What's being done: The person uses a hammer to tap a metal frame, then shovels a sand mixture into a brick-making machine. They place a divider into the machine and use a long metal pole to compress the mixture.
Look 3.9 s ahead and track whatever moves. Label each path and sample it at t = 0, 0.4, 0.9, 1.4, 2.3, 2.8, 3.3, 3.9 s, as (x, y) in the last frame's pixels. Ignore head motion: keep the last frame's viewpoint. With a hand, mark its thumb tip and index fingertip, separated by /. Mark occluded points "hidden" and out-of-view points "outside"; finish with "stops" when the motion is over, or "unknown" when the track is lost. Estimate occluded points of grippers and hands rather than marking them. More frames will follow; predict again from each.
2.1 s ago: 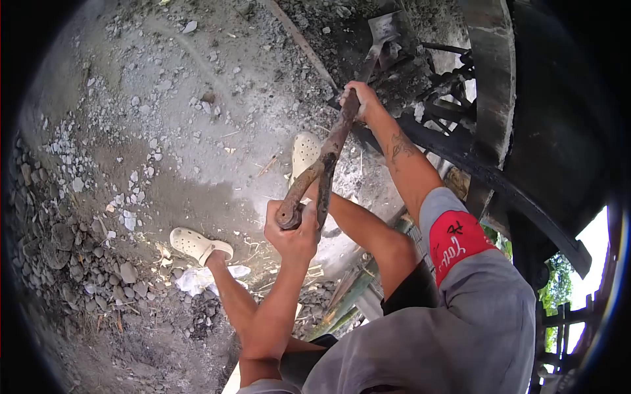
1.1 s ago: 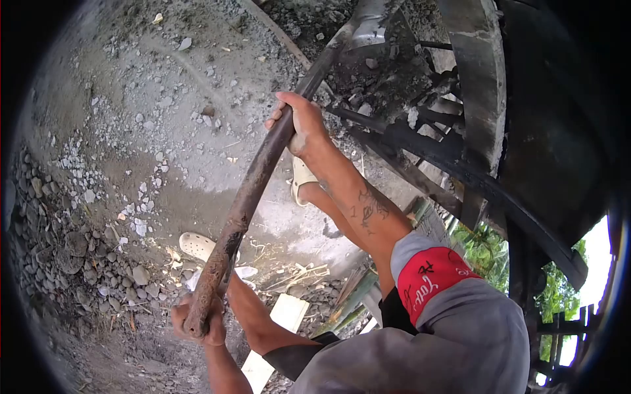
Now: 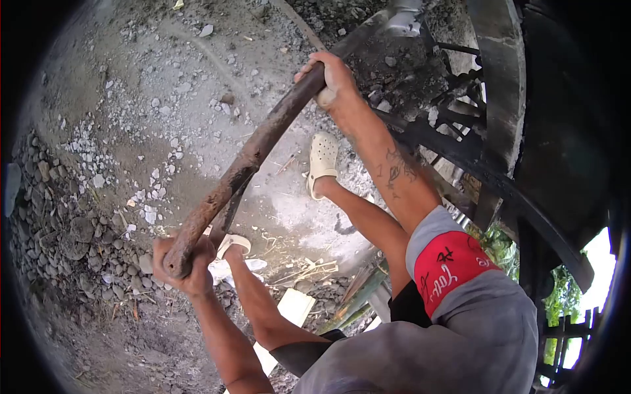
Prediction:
shovel with forked wooden handle: (296, 100) (346, 101) (345, 81) (313, 67) (359, 108) (362, 95) (372, 91) (369, 81)
left hand: (202, 245)/(191, 245) (287, 182)/(274, 182) (280, 112)/(272, 111) (212, 141)/(204, 140) (306, 201)/(292, 200) (314, 177)/(302, 179) (317, 219)/(305, 219) (302, 198)/(290, 197)
right hand: (315, 54)/(312, 59) (366, 61)/(365, 64) (363, 44)/(363, 48) (334, 36)/(331, 39) (370, 72)/(371, 77) (371, 63)/(372, 66) (377, 54)/(376, 59) (366, 47)/(365, 51)

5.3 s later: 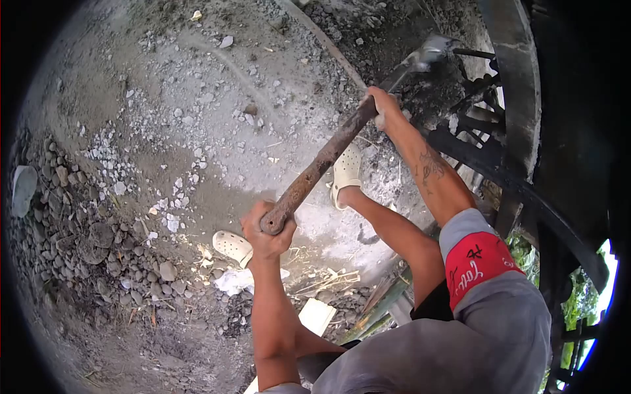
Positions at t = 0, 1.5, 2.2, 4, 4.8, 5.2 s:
shovel with forked wooden handle: (357, 118) (362, 93) (373, 95) hidden (312, 89) (372, 92)
left hand: (287, 208)/(275, 208) (290, 244)/(272, 240) (309, 165)/(300, 167) unknown
right hand: (363, 82)/(364, 86) (364, 64)/(367, 68) (379, 69)/(378, 76) unknown

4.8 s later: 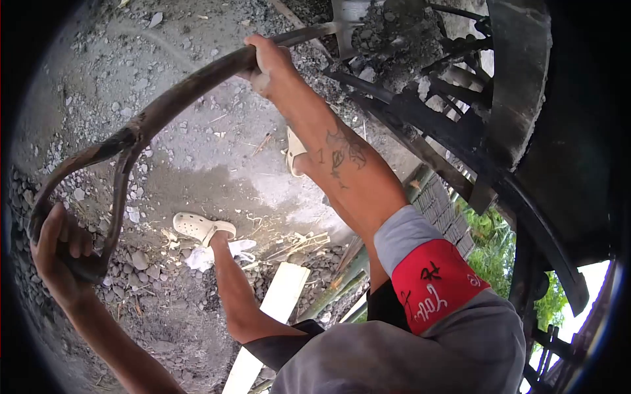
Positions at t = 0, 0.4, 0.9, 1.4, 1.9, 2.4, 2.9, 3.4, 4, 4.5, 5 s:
shovel with forked wooden handle: (225, 67) (315, 55) (312, 98) (238, 156) (219, 165) (222, 338) outside outside hidden hidden hidden
left hand: (56, 208)/(62, 217) (206, 117)/(195, 128) (236, 180)/(225, 186) (179, 270)/(171, 274) (185, 299)/(181, 298) (227, 392)/(222, 388) outside outside unknown
right hand: (257, 35)/(260, 42) (337, 31)/(338, 32) (329, 63)/(329, 64) (262, 99)/(262, 104) (232, 96)/(244, 95) (210, 321)/(232, 291) outside/(255, 393) outside unknown

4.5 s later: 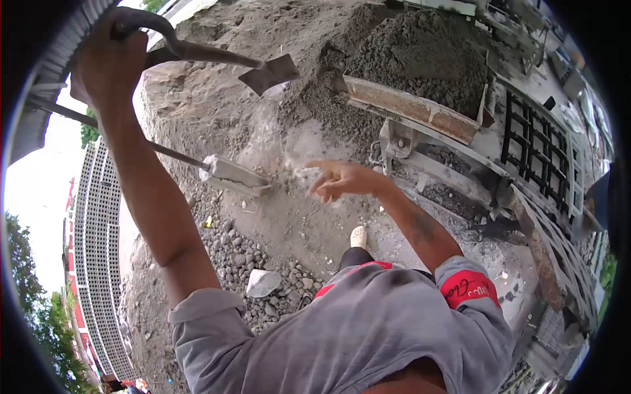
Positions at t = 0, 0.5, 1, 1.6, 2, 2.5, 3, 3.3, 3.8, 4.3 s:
shovel with forked wooden handle: (207, 54) (316, 48) hidden hidden hidden hidden hidden hidden hidden hidden
long metal lever pole: hidden hidden hidden (580, 207) (580, 207) (580, 207) (580, 207) (559, 189) (561, 186) (564, 185)
left hand: (135, 34)/(130, 19) (333, 83)/(323, 72) (481, 315)/(486, 313) (543, 336)/(542, 335) (569, 277)/(567, 275) (549, 267)/(545, 267) (581, 226)/(578, 224) (582, 239)/(579, 240) (586, 225)/(584, 222) (579, 187)/(579, 175)
right hand: (327, 189)/(317, 167) (425, 370)/(422, 369) (447, 368)/(449, 370) (467, 382)/(466, 382) (521, 368)/(522, 366) (591, 269)/(590, 268) (595, 221)/(595, 217) (586, 219)/(587, 209) (591, 214)/(590, 215) (595, 216)/(594, 211)

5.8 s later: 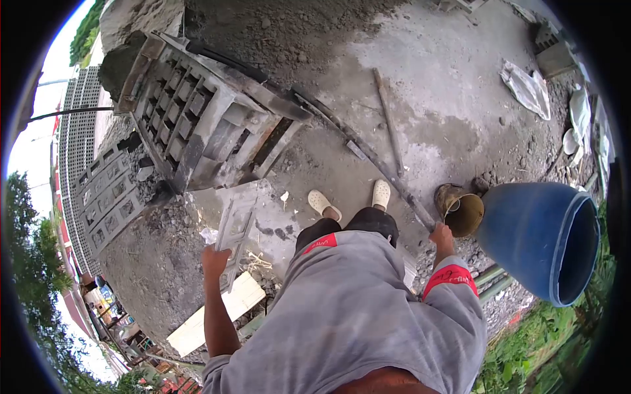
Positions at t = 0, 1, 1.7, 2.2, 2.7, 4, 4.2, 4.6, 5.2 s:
long metal lever pole: (373, 156) (343, 139) (376, 160) (375, 159) (364, 144) (365, 146) (359, 139) stops
stack of gray ladder-shaped divider plates: (235, 231) (225, 233) (254, 248) (259, 249) (278, 219) (249, 232) (223, 213) (182, 156) (177, 147)
left hand: (227, 250)/(223, 248) (224, 236)/(223, 236) (251, 259)/(246, 260) (258, 262)/(257, 264) (274, 234)/(273, 234) (247, 250)/(243, 249) (223, 228)/(219, 227) (175, 162)/(172, 159) (179, 148)/(181, 146)
right hand: (433, 234)/(436, 229) (426, 241)/(436, 235) (431, 242)/(440, 232) (434, 246)/(442, 241) (436, 250)/(447, 245) (433, 217)/(441, 209) (412, 173)/(420, 161) (298, 91)/(308, 85) (229, 72)/(245, 74)

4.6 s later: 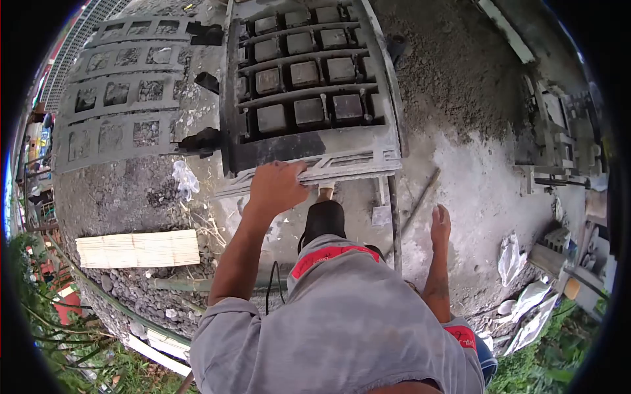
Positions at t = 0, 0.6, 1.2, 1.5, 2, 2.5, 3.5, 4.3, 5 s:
long metal lever pole: (395, 227) (395, 227) (395, 227) (395, 227) (395, 227) (395, 227) (395, 227) (392, 205) (412, 222)
stack of gray ladder-shaped divider plates: (311, 172) (301, 143) (299, 135) (302, 131) (305, 129) (325, 137) (340, 148) (274, 130) (263, 124)
left hand: (305, 182)/(300, 168) (308, 153)/(308, 149) (309, 144)/(311, 136) (312, 140)/(314, 131) (311, 137)/(314, 130) (322, 145)/(312, 137) (331, 164)/(314, 149) (275, 140)/(271, 125) (264, 140)/(257, 118)
right hand: (435, 211)/(439, 206) (407, 123)/(406, 130) (409, 125)/(405, 139) (410, 128)/(405, 144) (409, 126)/(405, 135) (411, 120)/(407, 126) (390, 296)/(391, 296) (386, 254)/(391, 249) (393, 281)/(399, 276)

